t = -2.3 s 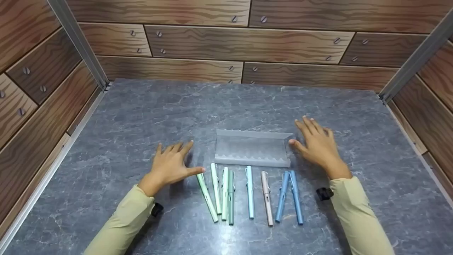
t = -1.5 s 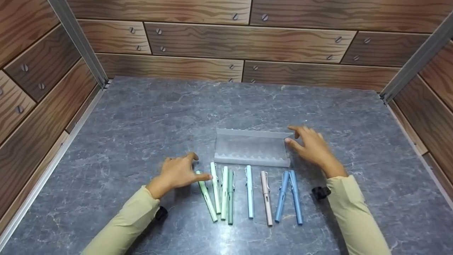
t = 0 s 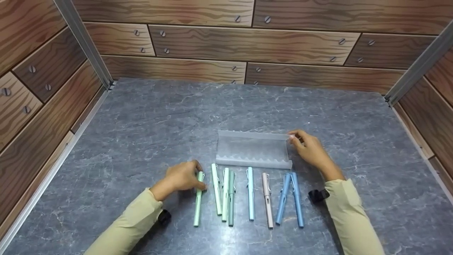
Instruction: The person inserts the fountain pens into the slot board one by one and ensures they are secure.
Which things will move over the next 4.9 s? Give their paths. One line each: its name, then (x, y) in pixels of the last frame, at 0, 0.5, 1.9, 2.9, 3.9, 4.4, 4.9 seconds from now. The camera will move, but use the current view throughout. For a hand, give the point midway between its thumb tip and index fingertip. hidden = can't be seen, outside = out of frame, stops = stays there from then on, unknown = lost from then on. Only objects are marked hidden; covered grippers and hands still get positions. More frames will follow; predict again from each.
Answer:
light green fountain pen: (199, 199) (195, 197) (216, 149) (222, 139) stops
left hand: (212, 182) (212, 181) (224, 134) (231, 127) (234, 129) (233, 128) (229, 129)

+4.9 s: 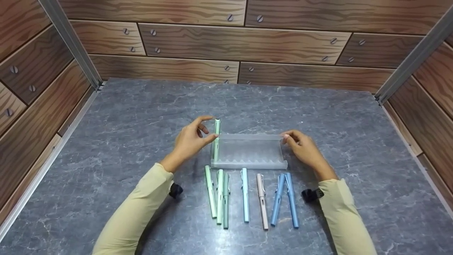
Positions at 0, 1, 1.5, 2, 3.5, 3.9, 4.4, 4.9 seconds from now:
light green fountain pen: (211, 191) (211, 191) (211, 191) (211, 191) (204, 190) (202, 187) (206, 176) (207, 165)
left hand: (223, 130) (222, 156) (223, 167) (222, 173) (217, 174) (215, 171) (215, 160) (214, 151)

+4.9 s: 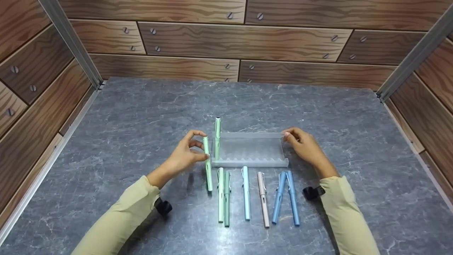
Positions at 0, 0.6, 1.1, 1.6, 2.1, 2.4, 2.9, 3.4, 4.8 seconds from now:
light green fountain pen: (208, 164) (209, 154) (214, 142) (220, 137) (224, 138) stops
left hand: (215, 149) (216, 140) (220, 130) (226, 126) (232, 129) (235, 132) (237, 135) (236, 134) (235, 139)

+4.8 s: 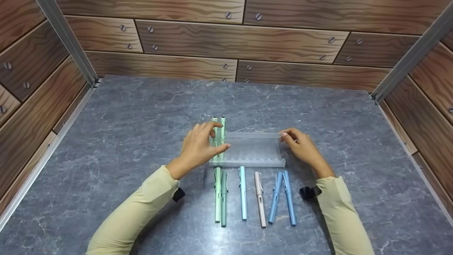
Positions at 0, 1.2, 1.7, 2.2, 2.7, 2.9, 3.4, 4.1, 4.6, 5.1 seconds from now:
light green fountain pen: (217, 195) (217, 195) (217, 195) (217, 195) (219, 196) (219, 196) (214, 195) (213, 191) (215, 181) (224, 165)
left hand: (233, 139) (227, 172) (227, 179) (225, 181) (225, 182) (224, 182) (221, 181) (222, 175) (223, 166) (229, 152)

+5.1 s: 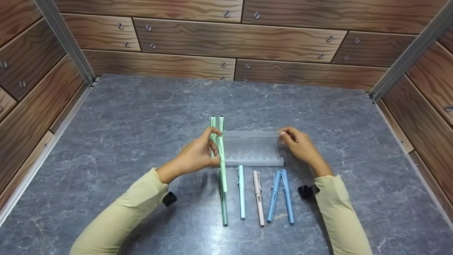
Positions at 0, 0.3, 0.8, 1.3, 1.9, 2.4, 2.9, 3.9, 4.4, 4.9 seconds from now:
light green fountain pen: (222, 164) (225, 156) (225, 147) (227, 141) stops
left hand: (228, 151) (229, 143) (229, 137) (232, 132) (233, 132) (234, 134) (238, 133) (239, 146) (236, 167) (234, 179)

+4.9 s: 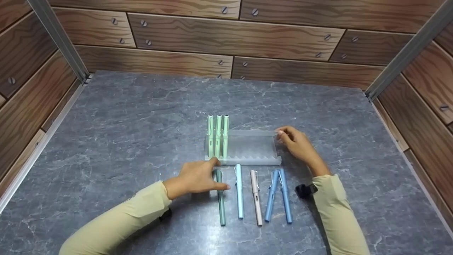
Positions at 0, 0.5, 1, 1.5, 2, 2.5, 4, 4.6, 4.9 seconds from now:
dark green fountain pen: (221, 197) (221, 197) (220, 197) (213, 195) (213, 193) (222, 176) (233, 135) stops
left hand: (232, 178) (232, 182) (230, 184) (228, 182) (227, 179) (232, 162) (240, 126) (241, 128) (242, 131)

